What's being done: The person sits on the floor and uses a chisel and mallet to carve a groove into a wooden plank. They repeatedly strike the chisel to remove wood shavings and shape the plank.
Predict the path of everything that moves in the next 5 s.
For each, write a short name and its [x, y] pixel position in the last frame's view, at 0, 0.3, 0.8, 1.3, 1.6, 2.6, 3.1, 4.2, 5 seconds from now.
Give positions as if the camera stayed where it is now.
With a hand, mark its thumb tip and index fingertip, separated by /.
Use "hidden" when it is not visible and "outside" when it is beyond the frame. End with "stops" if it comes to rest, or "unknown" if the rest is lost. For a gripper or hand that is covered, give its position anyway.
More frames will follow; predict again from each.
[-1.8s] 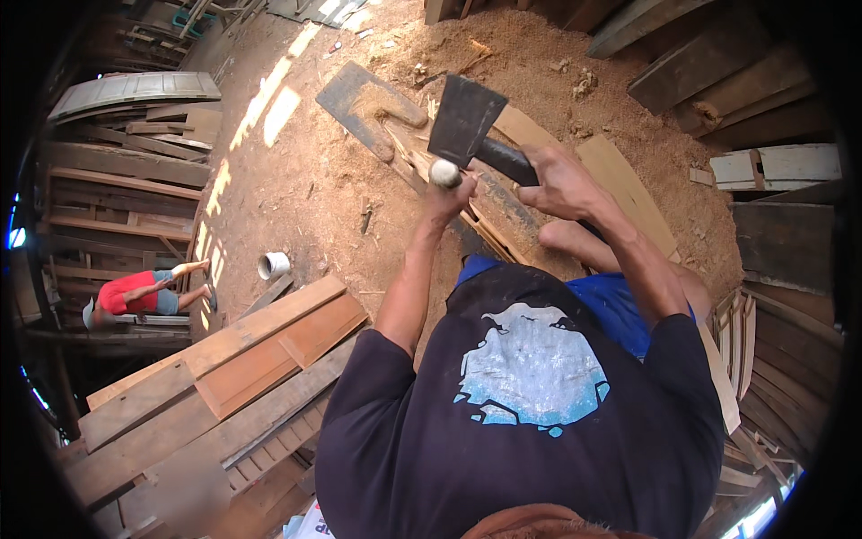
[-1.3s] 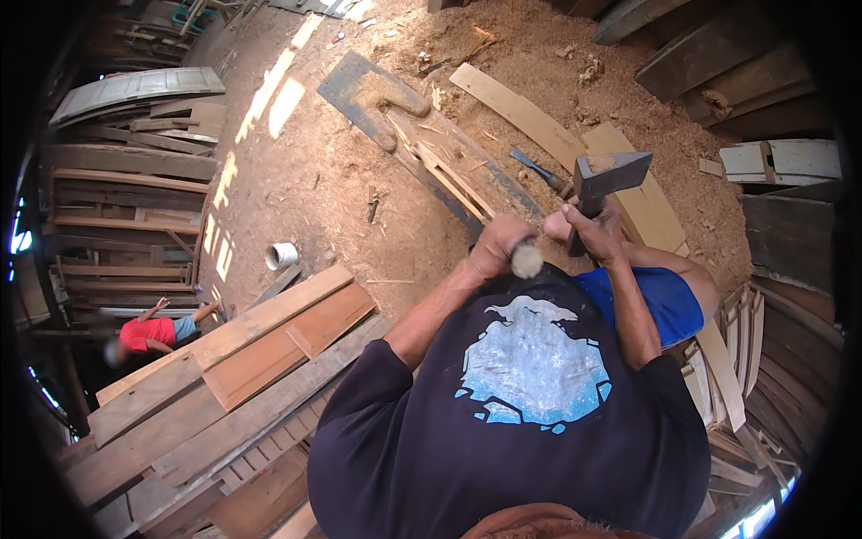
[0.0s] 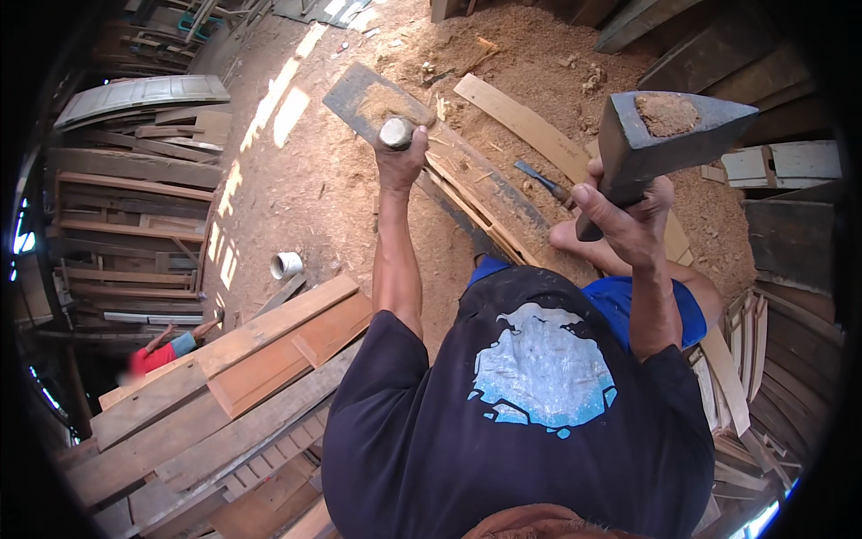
hatchet with black handle, used as mallet: [644, 155] [486, 104] [428, 102] [409, 74] [463, 126] [555, 215] [551, 213] [553, 183] [628, 119]
long dark chisel: [399, 137] [431, 136] [416, 132] [408, 131] [408, 154] [425, 160] [419, 167] [423, 160] [460, 185]
left hand: [424, 128]/[417, 130] [457, 126]/[449, 122] [440, 126]/[433, 115] [429, 121]/[419, 109] [422, 129]/[409, 118] [415, 127]/[415, 129] [442, 116]/[438, 114] [422, 140]/[414, 124] [488, 175]/[479, 175]
right hand: [578, 190]/[590, 173] [493, 137]/[498, 117] [461, 123]/[463, 105] [435, 108]/[436, 85] [478, 162]/[479, 147] [512, 211]/[517, 198] [511, 209]/[515, 195] [518, 194]/[522, 187] [514, 146]/[526, 130]

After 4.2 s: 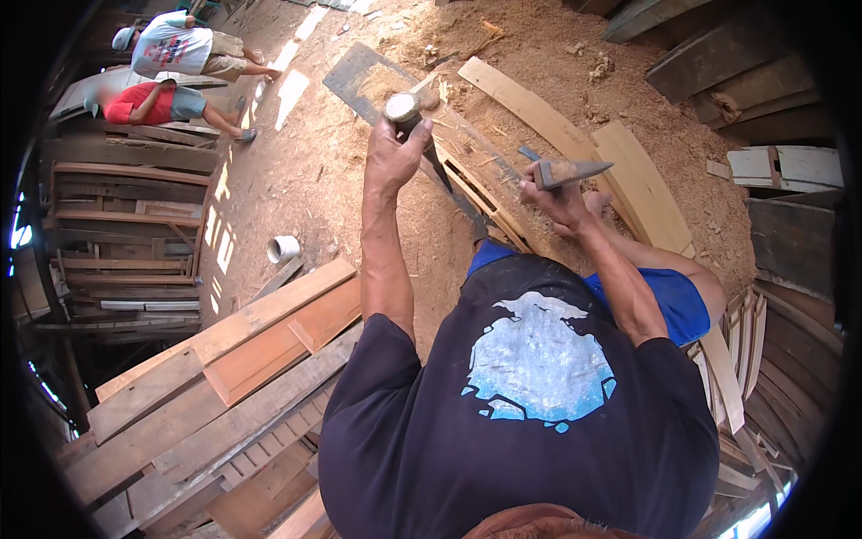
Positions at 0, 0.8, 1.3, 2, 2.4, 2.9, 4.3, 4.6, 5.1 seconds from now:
hatchet with black handle, used as mallet: [559, 174] [649, 114] [512, 174] [570, 134] [584, 138] [597, 118] [428, 107] [495, 128] [555, 197]
long dark chisel: [427, 148] [465, 174] [488, 198] [521, 232] [540, 268] [422, 129] [425, 143] [410, 127] [413, 141]
left hand: [426, 127]/[417, 111] [493, 165]/[484, 165] [501, 180]/[497, 173] [534, 231]/[537, 217] [545, 263]/[546, 259] [427, 112]/[416, 100] [445, 126]/[438, 116] [431, 115]/[420, 108] [402, 115]/[381, 117]
right hand: [523, 185]/[527, 177] [530, 136]/[542, 119] [532, 189]/[527, 170] [539, 188]/[549, 166] [548, 186]/[559, 171] [556, 166]/[566, 154] [447, 125]/[439, 104] [487, 159]/[489, 142] [515, 192]/[525, 187]

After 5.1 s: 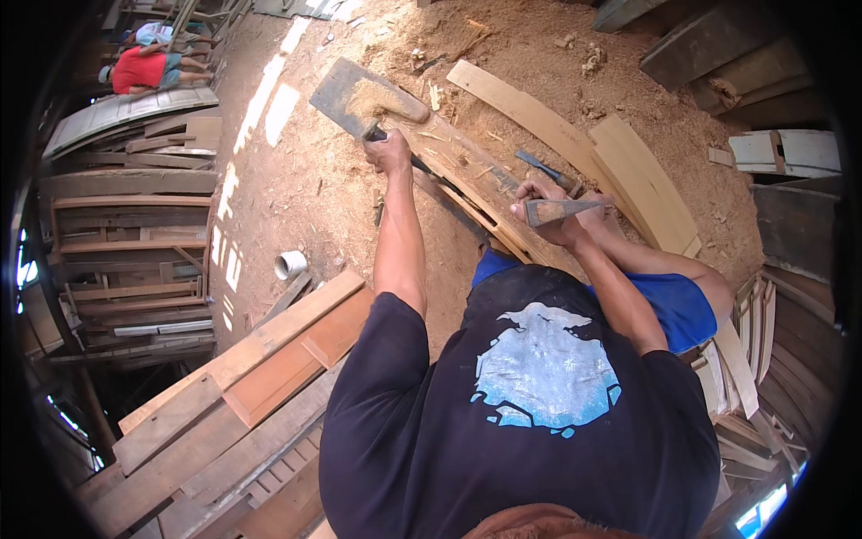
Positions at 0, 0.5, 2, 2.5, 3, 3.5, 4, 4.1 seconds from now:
hatchet with black handle, used as mallet: [555, 212] [550, 220] [560, 189] [512, 190] [534, 200] [593, 194] [617, 201] [619, 203]
long dark chisel: [408, 158] [418, 174] [416, 173] [470, 214] [514, 250] [498, 246] [512, 257] [540, 288]
left hand: [395, 133]/[373, 136] [430, 148]/[424, 150] [443, 155]/[429, 154] [490, 188]/[480, 176] [529, 241]/[530, 229] [525, 236]/[519, 225] [535, 249]/[533, 241] [552, 275]/[553, 268]
right hand: [514, 210]/[524, 203] [514, 218]/[521, 209] [521, 202]/[525, 185] [530, 192]/[520, 177] [538, 218]/[535, 204] [564, 222]/[571, 202] [585, 226]/[590, 216] [587, 227]/[593, 216]

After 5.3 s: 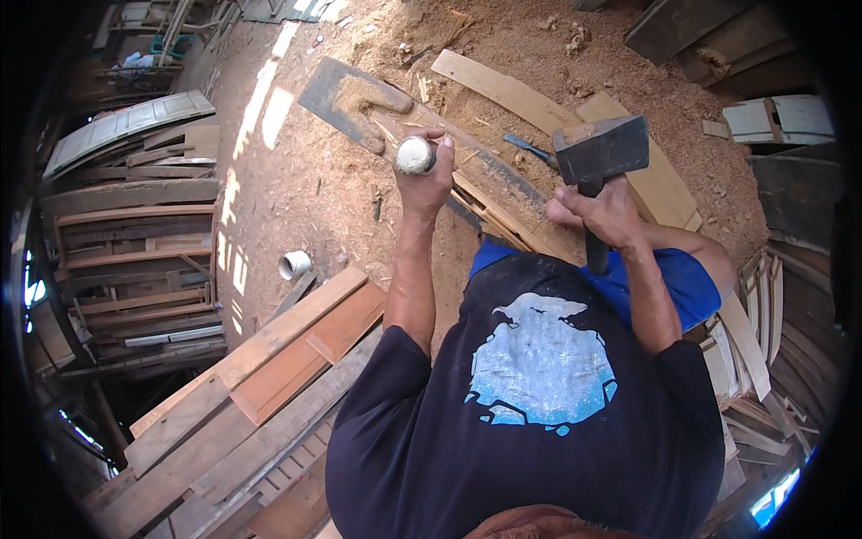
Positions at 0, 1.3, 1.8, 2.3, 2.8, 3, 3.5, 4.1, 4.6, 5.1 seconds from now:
hatchet with black handle, used as mallet: [597, 164] [567, 151] [581, 168] [586, 172] [589, 181] [582, 164] [554, 130] [404, 142] [388, 107] [539, 192]
long dark chisel: [419, 159] [527, 253] [491, 219] [538, 258] [401, 165] [391, 123] [380, 154] [381, 147] [382, 142] [421, 157]
left hand: [446, 142]/[436, 134] [536, 239]/[537, 228] [510, 216]/[508, 205] [543, 245]/[542, 240] [430, 144]/[417, 132] [398, 120]/[379, 103] [372, 131]/[363, 135] [427, 149]/[412, 133] [396, 120]/[367, 109] [402, 126]/[389, 133]
right hand: [563, 192]/[569, 179] [533, 190]/[538, 160] [541, 207]/[549, 192] [547, 213]/[554, 194] [547, 225]/[554, 193] [536, 202]/[545, 175] [499, 191]/[513, 163] [433, 150]/[425, 136] [408, 127]/[411, 116] [495, 193]/[504, 186]

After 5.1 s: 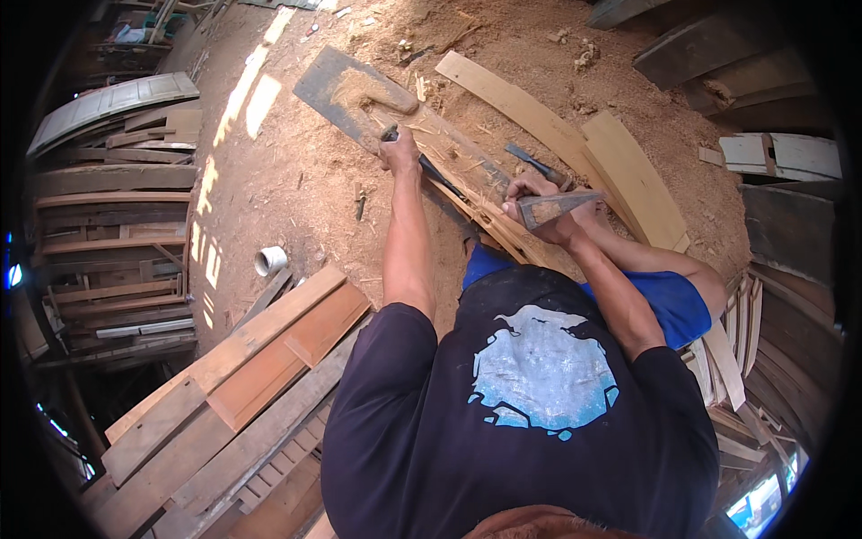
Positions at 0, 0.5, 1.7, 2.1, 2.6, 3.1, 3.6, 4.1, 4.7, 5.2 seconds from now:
hatchet with black handle, used as mallet: [550, 210] [565, 167] [614, 170] [546, 177] [553, 169] [562, 147] [588, 189] [569, 194] [603, 149] [584, 145]
long dark chisel: [419, 159] [425, 149] [662, 131] stops
chisel with blue blade: [537, 166] [537, 166] [537, 166] [537, 166] [537, 166] [557, 172] [573, 217] [559, 241] [425, 150] [437, 147]
grooved wooden plank: [471, 208] [471, 208] [481, 219] [461, 192] [442, 173] [468, 204] [474, 216] [531, 231] stops
left hand: [404, 126]/[389, 132] [438, 93]/[428, 95] [445, 178]/[407, 161] [450, 174]/[410, 158] [460, 175]/[420, 160] [453, 179]/[436, 181] [476, 210]/[474, 214] [564, 244]/[578, 212] [452, 141]/[443, 137] [458, 143]/[435, 133]
right hand: [505, 207]/[514, 201] [521, 177]/[532, 166] [615, 181]/[618, 175] [555, 183]/[554, 182] [560, 179]/[559, 171] [553, 172]/[557, 151] [572, 205]/[573, 197] [558, 216]/[556, 205] [578, 211]/[560, 180] [549, 216]/[542, 172]

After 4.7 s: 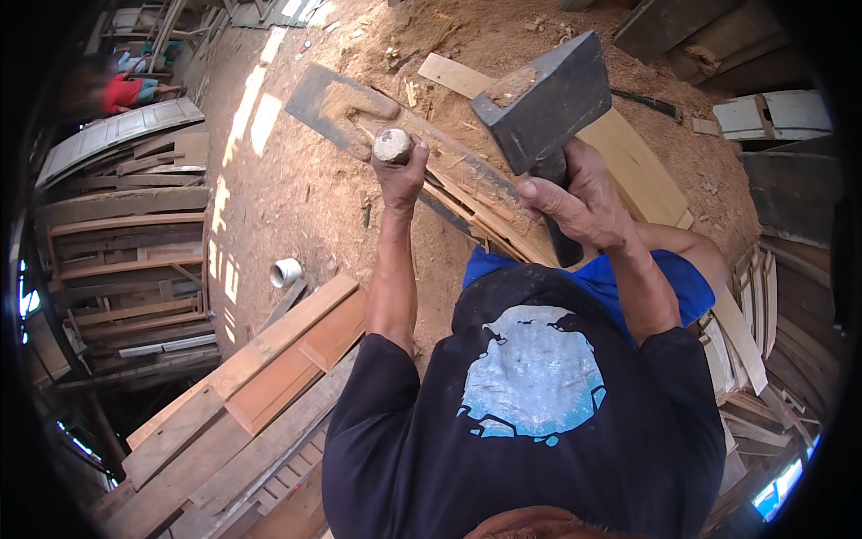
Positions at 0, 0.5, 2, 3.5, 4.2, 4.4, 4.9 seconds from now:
hatchet with black handle, used as mallet: [545, 121] [515, 121] [426, 161] [435, 158] [439, 158] [427, 143] [435, 115]
chisel with blue blade: [399, 152] [411, 148] [428, 183] [424, 185] [437, 191] [431, 185] [412, 170]
left hand: [422, 140]/[413, 138] [427, 142]/[404, 135] [442, 161]/[424, 147] [446, 175]/[433, 155] [456, 176]/[444, 164] [456, 180]/[446, 169] [442, 159]/[432, 152]
right hand: [522, 188]/[510, 162] [485, 197]/[480, 155] [442, 176]/[441, 152] [452, 178]/[447, 154] [457, 174]/[456, 151] [445, 173]/[439, 149] [453, 163]/[450, 134]

